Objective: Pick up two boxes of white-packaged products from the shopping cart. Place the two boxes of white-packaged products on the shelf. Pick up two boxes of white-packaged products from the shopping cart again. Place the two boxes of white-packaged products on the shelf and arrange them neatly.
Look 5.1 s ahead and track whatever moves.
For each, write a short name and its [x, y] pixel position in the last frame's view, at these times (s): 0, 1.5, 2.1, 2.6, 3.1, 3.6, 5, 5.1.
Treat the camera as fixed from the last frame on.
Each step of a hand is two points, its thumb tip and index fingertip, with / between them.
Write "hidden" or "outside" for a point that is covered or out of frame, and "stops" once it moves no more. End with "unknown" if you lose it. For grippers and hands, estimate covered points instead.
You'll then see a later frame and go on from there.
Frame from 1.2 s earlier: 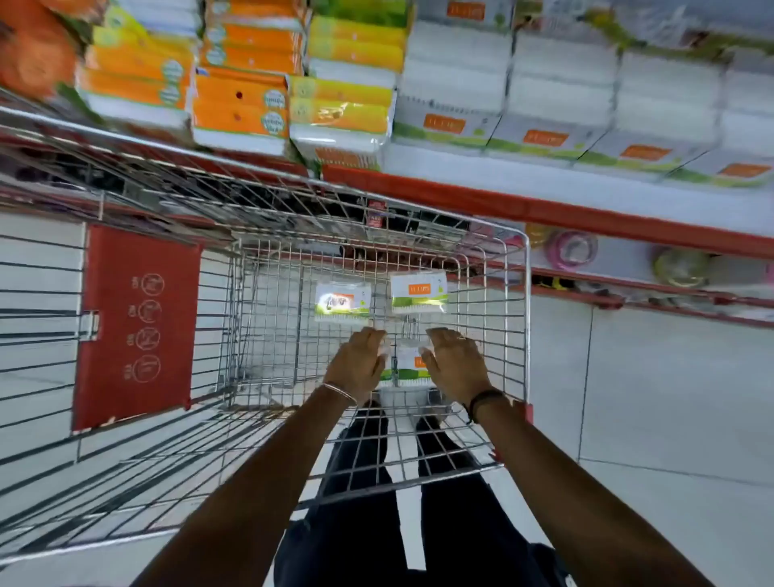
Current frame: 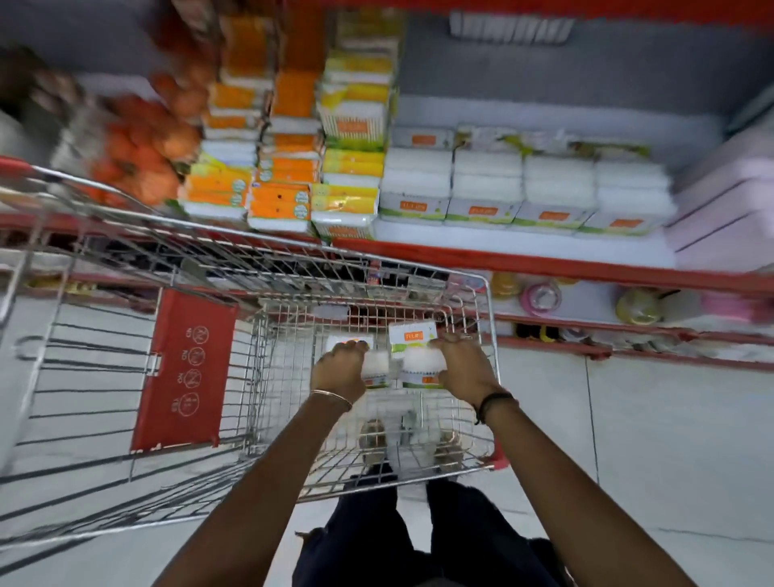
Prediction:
white cotton swab box: [370, 366] [416, 220] stops
white cotton swab box: [423, 366] [479, 221] stops
white cotton swab box: [348, 344] [348, 344] [348, 344] [356, 355] [355, 345] [418, 287] [575, 222] [574, 222]
white cotton swab box: [412, 335] [412, 335] [412, 335] [406, 347] [408, 343] [499, 282] [622, 232] [622, 231]
left hand: [354, 376]/[364, 347] [408, 238]/[420, 220] [347, 354]/[347, 321] [349, 369]/[348, 333] [342, 357]/[347, 330] [401, 300]/[405, 255] [552, 228]/[572, 208] [555, 225]/[575, 205]
right hand: [442, 374]/[429, 340] [484, 238]/[479, 213] [406, 339]/[413, 315] [415, 358]/[412, 323] [417, 348]/[409, 319] [503, 292]/[496, 246] [649, 243]/[630, 225] [649, 244]/[628, 226]

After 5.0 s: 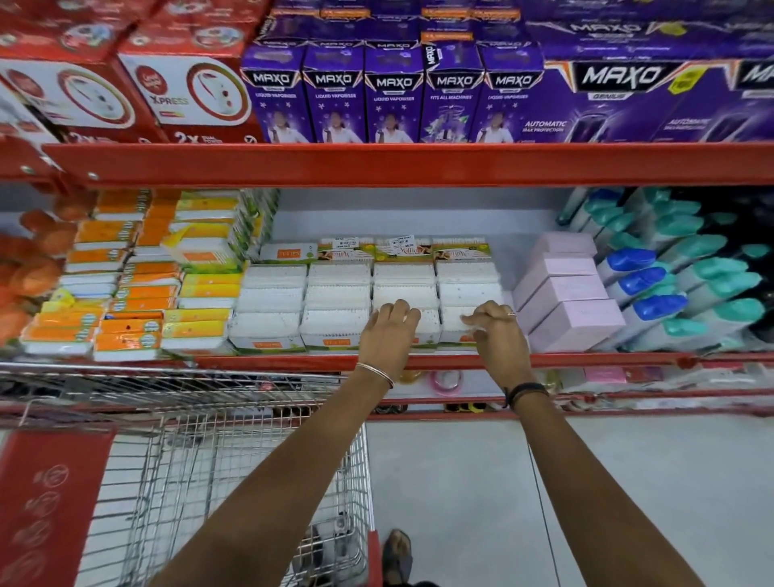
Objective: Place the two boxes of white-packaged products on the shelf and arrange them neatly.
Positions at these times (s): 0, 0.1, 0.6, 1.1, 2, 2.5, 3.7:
left hand: [391, 333]/[410, 312] [392, 331]/[411, 309] [396, 334]/[411, 310] [380, 320]/[392, 333] [236, 337]/[264, 336] [309, 300]/[297, 278] [397, 313]/[391, 278]
right hand: [486, 337]/[467, 321] [487, 337]/[467, 321] [481, 333]/[465, 319] [501, 310]/[474, 320] [372, 313]/[346, 341] [352, 305]/[378, 281] [431, 297]/[441, 273]

